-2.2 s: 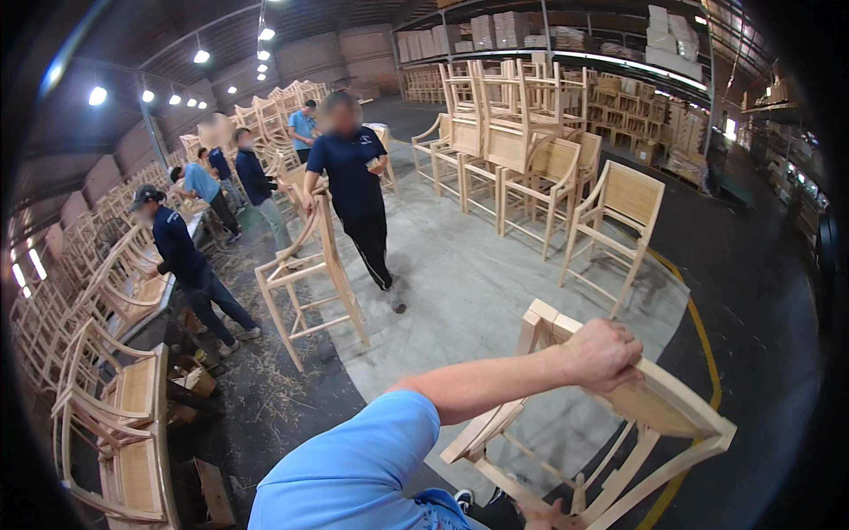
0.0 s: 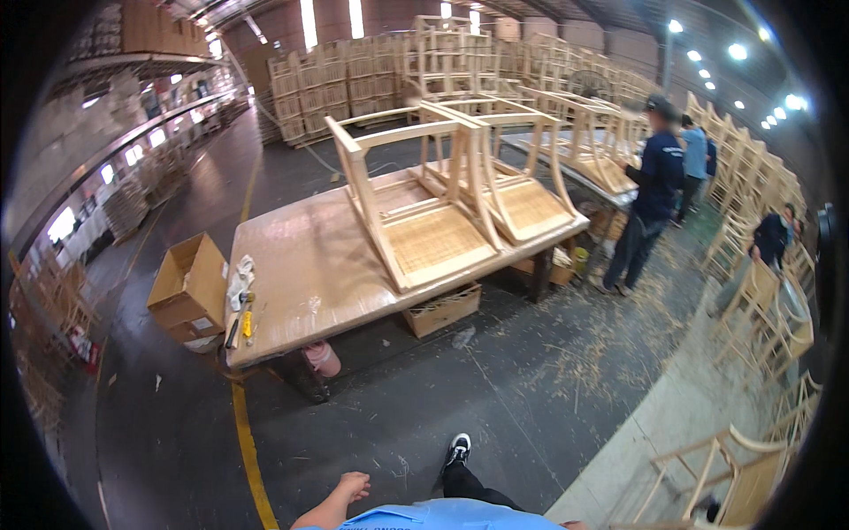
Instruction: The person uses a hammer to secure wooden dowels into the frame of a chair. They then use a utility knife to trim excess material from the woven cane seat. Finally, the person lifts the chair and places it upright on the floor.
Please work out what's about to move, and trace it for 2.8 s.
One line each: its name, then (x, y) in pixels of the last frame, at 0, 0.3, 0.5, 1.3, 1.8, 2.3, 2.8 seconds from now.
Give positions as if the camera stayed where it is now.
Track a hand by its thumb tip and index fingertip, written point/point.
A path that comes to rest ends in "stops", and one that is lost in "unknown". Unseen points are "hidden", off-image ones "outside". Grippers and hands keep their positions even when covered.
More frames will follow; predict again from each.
wooden chair with woven cane panel: (418, 209) (418, 209) (418, 209) (402, 193) (399, 204) (322, 230) (296, 237)
left hand: (370, 473)/(370, 475) (343, 449)/(344, 452) (330, 411)/(333, 415) (378, 241)/(373, 244) (384, 243)/(383, 247) (289, 285)/(289, 287) (276, 346)/(276, 361)
right hand: (555, 511)/(553, 516) (565, 406)/(570, 406) (534, 321)/(535, 322) (466, 213)/(477, 206) (461, 214)/(468, 211) (399, 249)/(411, 246) (393, 306)/(396, 309)

